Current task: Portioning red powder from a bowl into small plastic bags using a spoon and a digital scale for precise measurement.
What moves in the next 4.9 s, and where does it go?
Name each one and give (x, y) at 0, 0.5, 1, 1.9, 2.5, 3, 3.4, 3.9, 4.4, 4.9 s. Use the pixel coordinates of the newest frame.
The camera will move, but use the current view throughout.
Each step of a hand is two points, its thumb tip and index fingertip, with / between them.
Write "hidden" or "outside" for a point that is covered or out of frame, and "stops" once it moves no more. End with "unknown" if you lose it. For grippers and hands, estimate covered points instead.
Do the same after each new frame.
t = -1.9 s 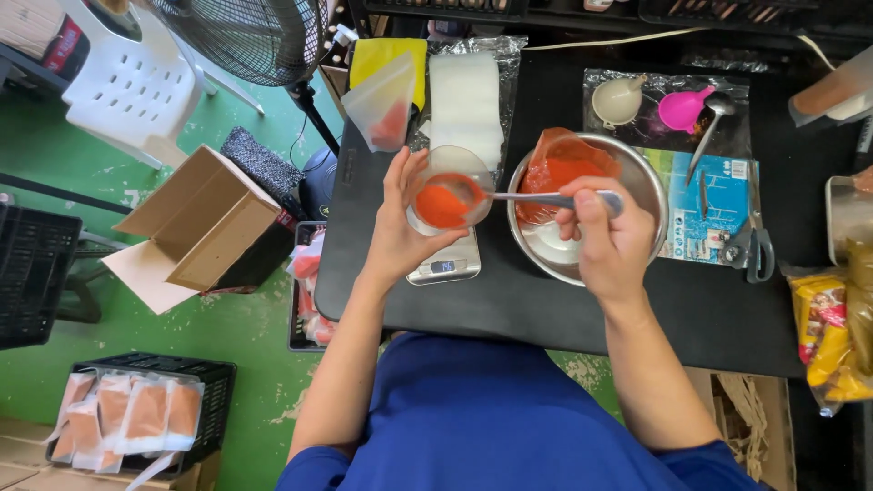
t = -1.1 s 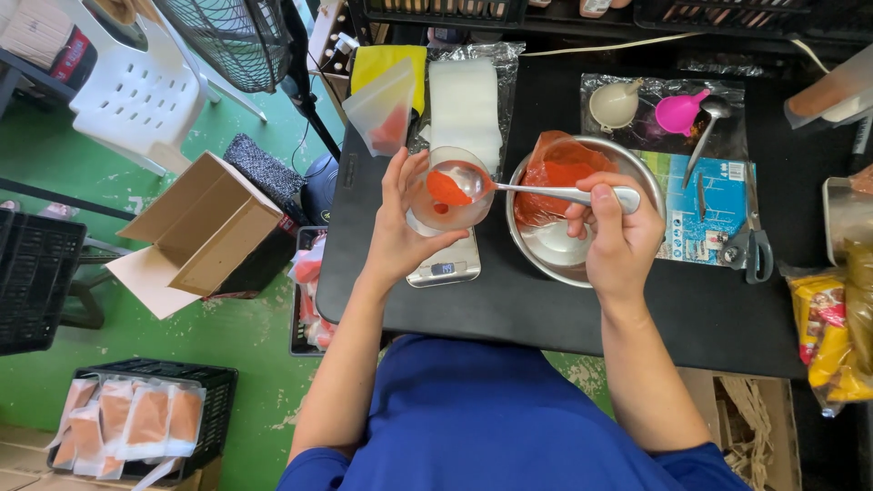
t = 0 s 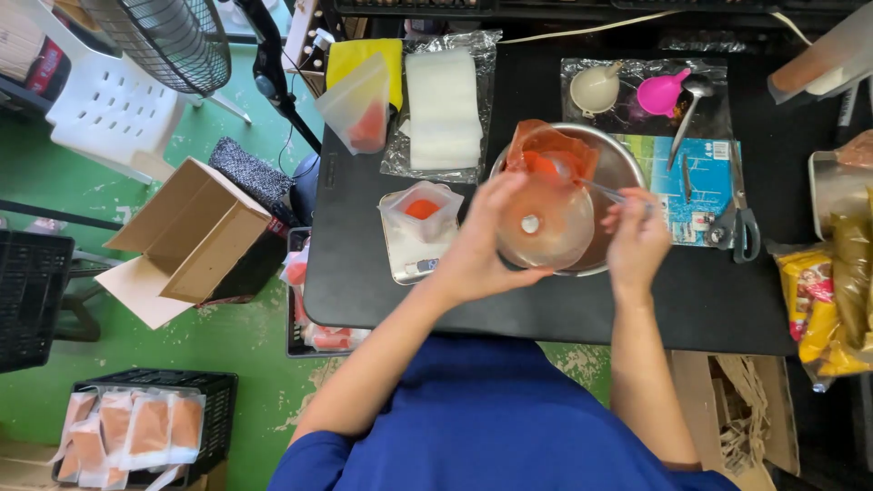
long metal spoon: (593, 185) (581, 198) (607, 209) (482, 210) (500, 221) (611, 189) (565, 198) (555, 205) stops
small frosted zip pouch: (421, 211) (421, 211) (428, 211) (442, 219) (445, 211) (424, 206) (421, 208) (421, 215) (406, 276) (366, 307)
left hand: (552, 280)/(523, 176) (532, 248)/(523, 193) (409, 194)/(412, 198) (429, 214)/(433, 216) (429, 208)/(431, 209) (415, 185)/(411, 183) (403, 180)/(400, 172) (428, 255)/(396, 193) (405, 254)/(405, 274) (360, 270)/(358, 294)
right hand: (636, 196)/(624, 196) (607, 215)/(597, 209) (695, 206)/(672, 220) (471, 194)/(469, 215) (539, 207)/(528, 225) (656, 202)/(648, 204) (596, 209)/(583, 205) (446, 237)/(441, 187) (389, 249)/(402, 247) (333, 270)/(339, 268)

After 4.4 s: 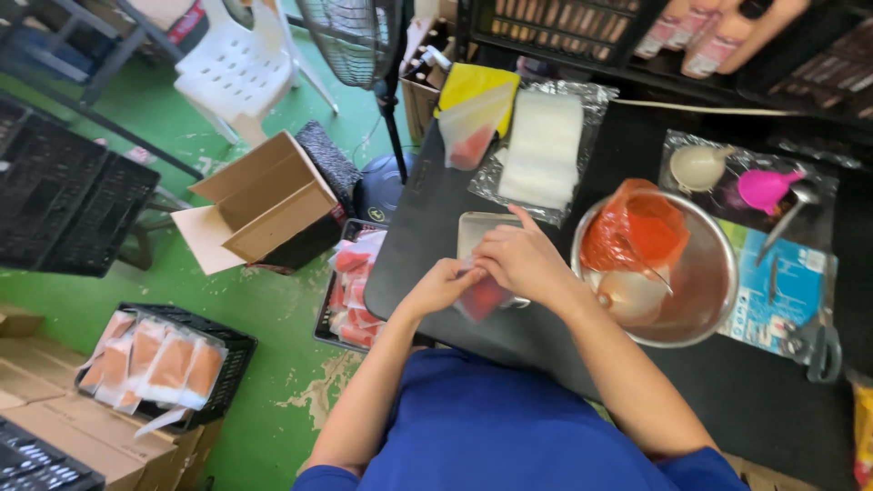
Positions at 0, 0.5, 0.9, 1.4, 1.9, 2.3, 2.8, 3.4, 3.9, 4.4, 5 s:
small frosted zip pouch: (482, 293) (444, 310) (429, 314) (415, 321) (407, 328) (405, 330) (394, 335) (377, 333) (348, 338) (313, 351) (277, 375)
left hand: (481, 272)/(476, 291) (438, 275)/(431, 297) (417, 281)/(415, 302) (398, 292)/(402, 308) (390, 298)/(394, 312) (385, 303)/(394, 313) (375, 308)/(385, 313) (353, 310)/(366, 309) (324, 319)/(337, 315) (286, 339)/(300, 340) (238, 372)/(254, 375)
right hand: (473, 263)/(485, 265) (423, 267)/(428, 268) (399, 273)/(404, 272) (380, 286)/(383, 284) (369, 296)/(372, 294) (363, 301)/(365, 300) (351, 307)/(355, 302) (336, 303)/(352, 296) (320, 310)/(338, 303) (306, 330)/(321, 323) (295, 351)/(308, 347)

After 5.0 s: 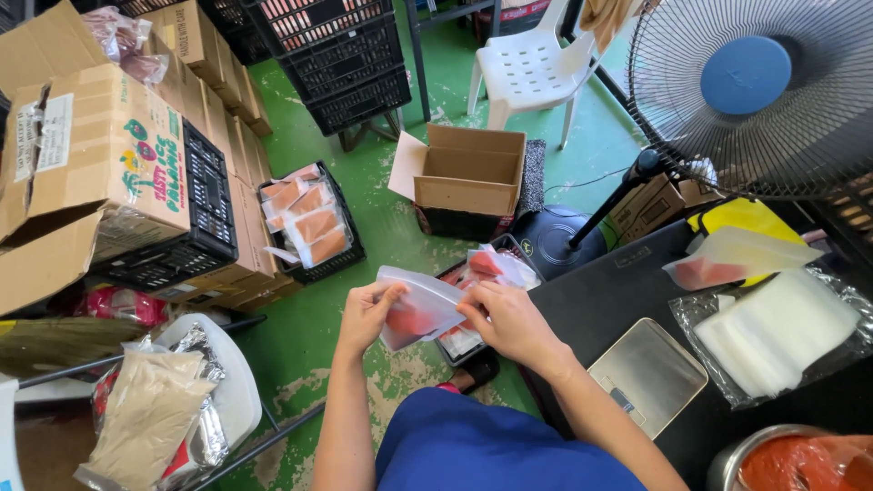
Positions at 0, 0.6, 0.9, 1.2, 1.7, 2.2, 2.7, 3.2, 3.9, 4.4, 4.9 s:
small frosted zip pouch: (420, 308) (435, 309) (441, 309) (448, 312) (484, 356) (568, 307) (676, 263) stops
small frosted zip pouch: hidden hidden hidden hidden hidden hidden hidden hidden hidden (725, 339) (708, 350)
left hand: (405, 284)/(411, 295) (421, 283)/(426, 293) (431, 285)/(437, 292) (441, 294)/(450, 300) (485, 330)/(491, 336) (567, 290)/(564, 300) (629, 261)/(618, 232) (727, 340)/(739, 327) (702, 337)/(713, 341) (701, 349)/(719, 341) (695, 335)/(701, 336)
right hand: (459, 307)/(469, 312) (478, 308)/(491, 316) (486, 307)/(497, 315) (486, 314)/(497, 319) (491, 312)/(508, 317) (613, 334)/(612, 325) (670, 421)/(667, 412) (670, 464)/(659, 454) (700, 473)/(691, 461) (712, 488)/(703, 475) (719, 490)/(707, 479)

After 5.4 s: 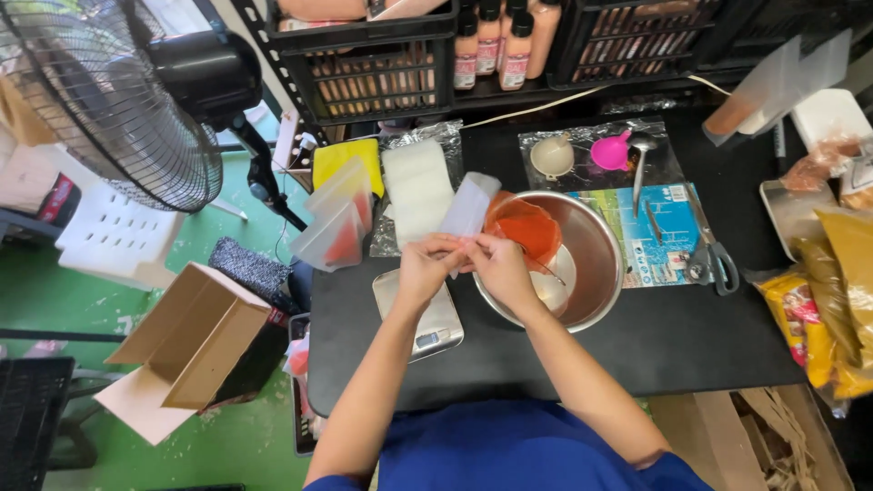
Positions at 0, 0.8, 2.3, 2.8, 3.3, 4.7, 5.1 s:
large translucent funnel: (548, 289) (548, 289) (548, 289) (548, 289) (548, 289) (541, 288) (450, 271)
small frosted zip pouch: (467, 211) (425, 234) (469, 264) (466, 261) (464, 261) (469, 297) (434, 309)
left hand: (468, 251)/(463, 245) (423, 264)/(428, 259) (398, 251)/(411, 255) (395, 242)/(397, 235) (404, 245)/(404, 247) (483, 339)/(478, 260) (465, 317)/(431, 250)
right hand: (467, 241)/(457, 238) (436, 259)/(431, 260) (505, 277)/(504, 245) (504, 284)/(504, 251) (497, 282)/(496, 249) (569, 300)/(563, 281) (560, 259)/(578, 248)

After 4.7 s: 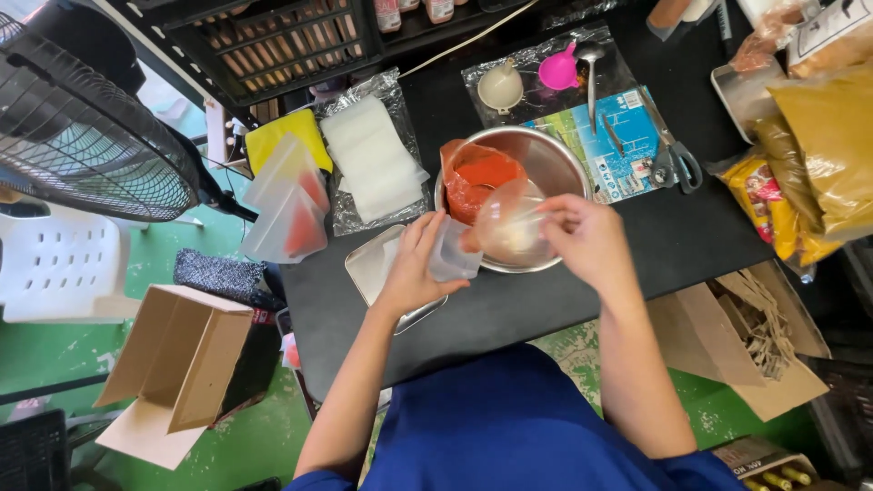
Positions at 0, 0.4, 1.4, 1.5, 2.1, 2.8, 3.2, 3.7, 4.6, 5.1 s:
long metal spoon: (494, 188) (519, 194) (512, 182) (515, 181) (537, 176) (486, 220) (498, 222) (501, 191) (534, 182) (482, 201)
large translucent funnel: (514, 225) (416, 231) (397, 224) (408, 224) (439, 208) (419, 211) (411, 210) (387, 224) (418, 218) (430, 200)
small frosted zip pouch: (443, 251) (411, 271) (395, 270) (399, 265) (391, 259) (421, 254) (413, 255) (399, 266) (391, 268) (422, 248)
left hand: (467, 289)/(445, 211) (444, 271)/(393, 212) (421, 270)/(370, 221) (425, 270)/(378, 218) (440, 257)/(408, 203) (453, 241)/(391, 201) (440, 243)/(381, 206) (425, 260)/(358, 219) (415, 281)/(383, 231) (442, 258)/(398, 210)
right hand: (544, 230)/(534, 212) (528, 191)/(543, 175) (569, 171)/(552, 174) (576, 170)/(560, 174) (607, 163)/(589, 168) (551, 237)/(537, 235) (559, 263)/(547, 248) (518, 179)/(516, 179) (604, 165)/(586, 169) (552, 191)/(533, 202)

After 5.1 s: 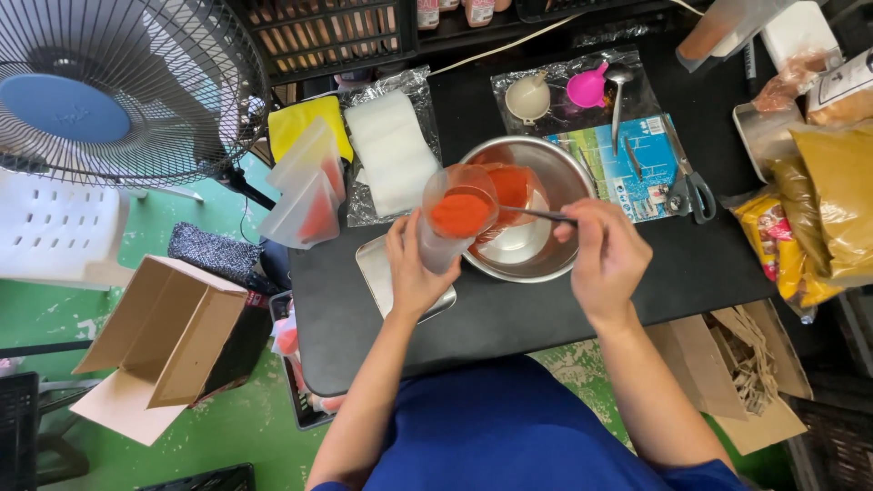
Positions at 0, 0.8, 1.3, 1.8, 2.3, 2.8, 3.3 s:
long metal spoon: (516, 210) (520, 200) (531, 200) (552, 205) (568, 202) (489, 216) (422, 267)
large translucent funnel: (458, 203) (400, 236) (405, 228) (412, 230) (420, 214) (433, 214) (393, 240)
small frosted zip pouch: (438, 250) (407, 277) (405, 270) (410, 271) (412, 256) (419, 252) (390, 279)
left hand: (456, 262)/(419, 209) (434, 265)/(369, 231) (429, 261)/(374, 229) (437, 256)/(379, 226) (438, 251)/(391, 217) (447, 252)/(397, 211) (428, 273)/(335, 214)
right hand: (589, 209)/(565, 217) (534, 193)/(528, 199) (596, 194)/(579, 196) (619, 202)/(603, 202) (646, 199)/(628, 200) (550, 203)/(530, 213) (453, 305)/(450, 298)

